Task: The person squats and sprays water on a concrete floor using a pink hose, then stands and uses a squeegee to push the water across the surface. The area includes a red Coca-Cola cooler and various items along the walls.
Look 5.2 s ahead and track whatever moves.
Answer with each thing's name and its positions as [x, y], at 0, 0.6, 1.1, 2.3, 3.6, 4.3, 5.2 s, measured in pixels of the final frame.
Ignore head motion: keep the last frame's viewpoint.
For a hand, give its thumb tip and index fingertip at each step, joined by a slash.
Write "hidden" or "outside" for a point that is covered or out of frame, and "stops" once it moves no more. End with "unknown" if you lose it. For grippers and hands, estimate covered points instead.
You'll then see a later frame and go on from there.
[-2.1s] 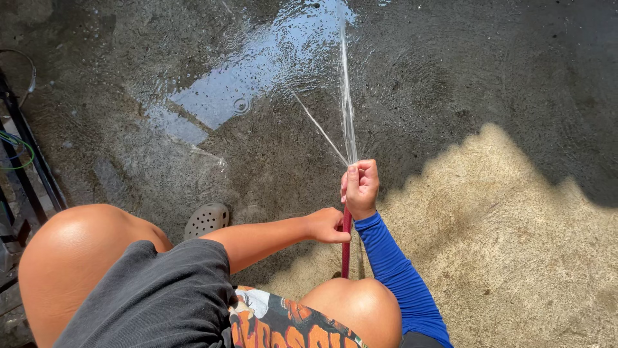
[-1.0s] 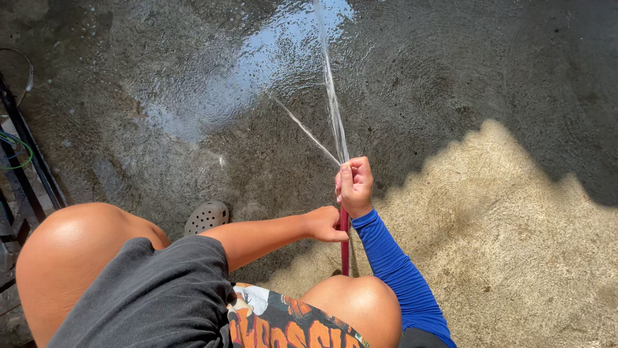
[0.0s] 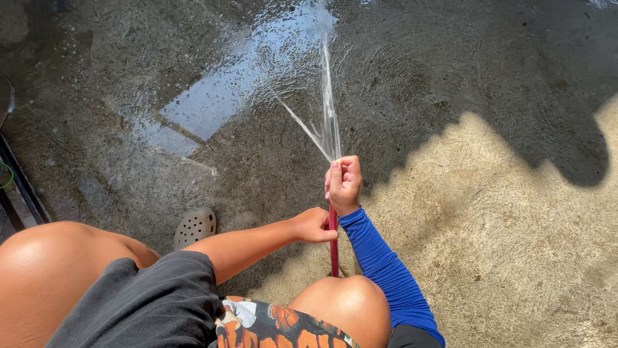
pink hose: [333, 218] [362, 243] [379, 262] [381, 268] [378, 272] [379, 275] [381, 277]
left hand: [335, 236]/[326, 234] [364, 260]/[356, 259] [379, 281]/[374, 277] [377, 289]/[371, 288] [378, 284]/[374, 293] [379, 287]/[374, 295] [381, 289]/[376, 298]
right hand: [336, 162]/[339, 165] [380, 187]/[382, 191] [401, 209]/[403, 212] [414, 218]/[414, 222] [408, 220]/[407, 220] [408, 224]/[408, 225] [410, 226]/[409, 227]

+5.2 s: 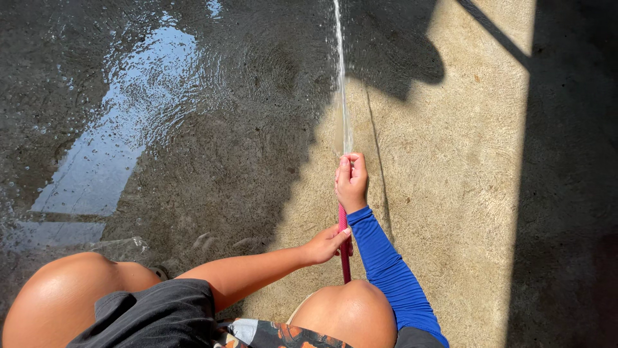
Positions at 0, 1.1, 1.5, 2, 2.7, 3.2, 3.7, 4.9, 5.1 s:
left hand: [349, 229]/[349, 240] [346, 224]/[350, 244] [345, 225]/[349, 244] [346, 227]/[349, 245] [340, 227]/[346, 247] [342, 229]/[340, 250] [337, 227]/[341, 246] [337, 228]/[338, 248] [340, 229]/[337, 250]
right hand: [343, 160]/[342, 161] [365, 161]/[364, 164] [366, 164]/[365, 167] [367, 167]/[367, 169] [346, 168]/[347, 170] [370, 173]/[370, 175] [350, 169]/[351, 172] [352, 170]/[352, 173] [364, 174]/[364, 177]

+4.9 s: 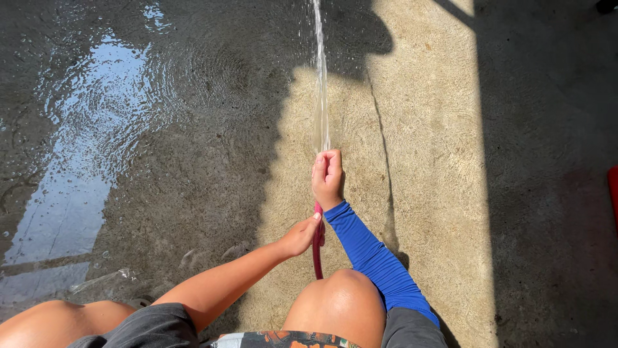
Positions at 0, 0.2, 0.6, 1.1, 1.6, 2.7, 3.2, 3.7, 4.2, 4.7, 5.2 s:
pink hose: [319, 210] [323, 211] [326, 211] [321, 212] [327, 212] [328, 212] [321, 212] [345, 207] [325, 212] [348, 204] [331, 209]
left hand: [317, 215]/[322, 234] [320, 215]/[322, 236] [323, 217]/[324, 236] [320, 216]/[324, 234] [324, 217]/[324, 236] [325, 217]/[325, 236] [321, 215]/[323, 234] [343, 211]/[340, 230] [324, 210]/[327, 227] [347, 207]/[343, 227] [330, 207]/[335, 223]
right hand: [319, 157]/[320, 160] [331, 159]/[332, 162] [338, 161]/[340, 165] [323, 160]/[324, 164] [338, 163]/[340, 165] [339, 163]/[341, 166] [323, 162]/[326, 164] [365, 158]/[366, 162] [323, 158]/[326, 159] [368, 156]/[370, 159] [329, 156]/[332, 156]

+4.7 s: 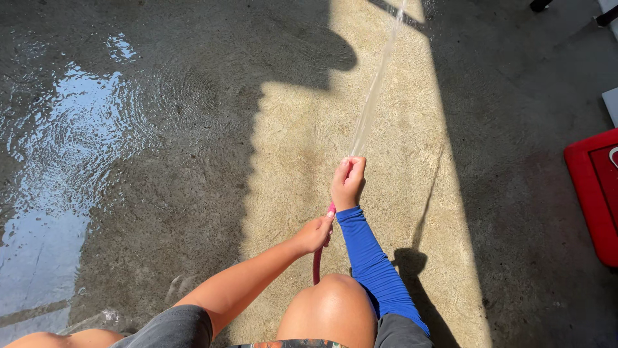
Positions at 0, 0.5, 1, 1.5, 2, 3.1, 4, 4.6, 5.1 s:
pink hose: [331, 210] [314, 217] [332, 207] [315, 214] [334, 205] [354, 206] stops
left hand: [331, 213]/[329, 233] [314, 215]/[321, 230] [332, 211]/[332, 230] [316, 213]/[322, 227] [334, 210]/[334, 228] [355, 210]/[347, 231] [359, 212]/[353, 231] stops
right hand: [344, 160]/[346, 163] [306, 164]/[309, 164] [345, 159]/[347, 159] [303, 161]/[307, 162] [345, 155]/[348, 156] [376, 157]/[378, 159] [386, 160]/[388, 163] [378, 158]/[380, 160] [379, 156]/[381, 158]

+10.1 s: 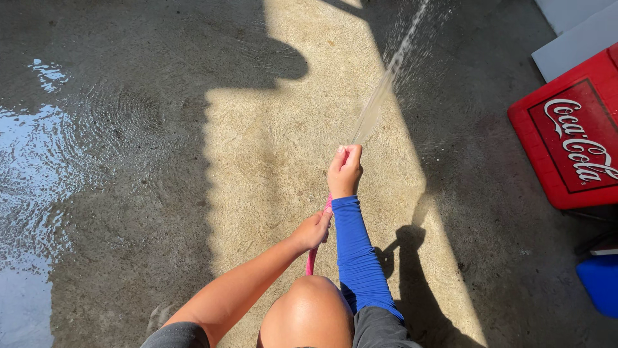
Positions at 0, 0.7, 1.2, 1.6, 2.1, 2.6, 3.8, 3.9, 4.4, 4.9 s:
pink hose: [329, 202] [327, 205] [321, 207] [321, 209] [316, 208] [315, 208] [312, 209] [311, 212] [302, 218] [302, 226]
left hand: [329, 209]/[329, 226] [327, 209]/[330, 222] [324, 209]/[330, 221] [323, 209]/[328, 221] [318, 209]/[324, 220] [316, 209]/[320, 222] [316, 213]/[319, 222] [318, 213]/[319, 222] [311, 219]/[312, 224] [309, 227]/[308, 230]
right hand: [342, 148]/[345, 150] [332, 148]/[336, 149] [322, 149]/[325, 150] [316, 150]/[321, 152] [308, 150]/[313, 151] [304, 147]/[309, 149] [302, 150]/[306, 150] [297, 151]/[302, 151] [262, 161]/[268, 159] [243, 179]/[254, 170]

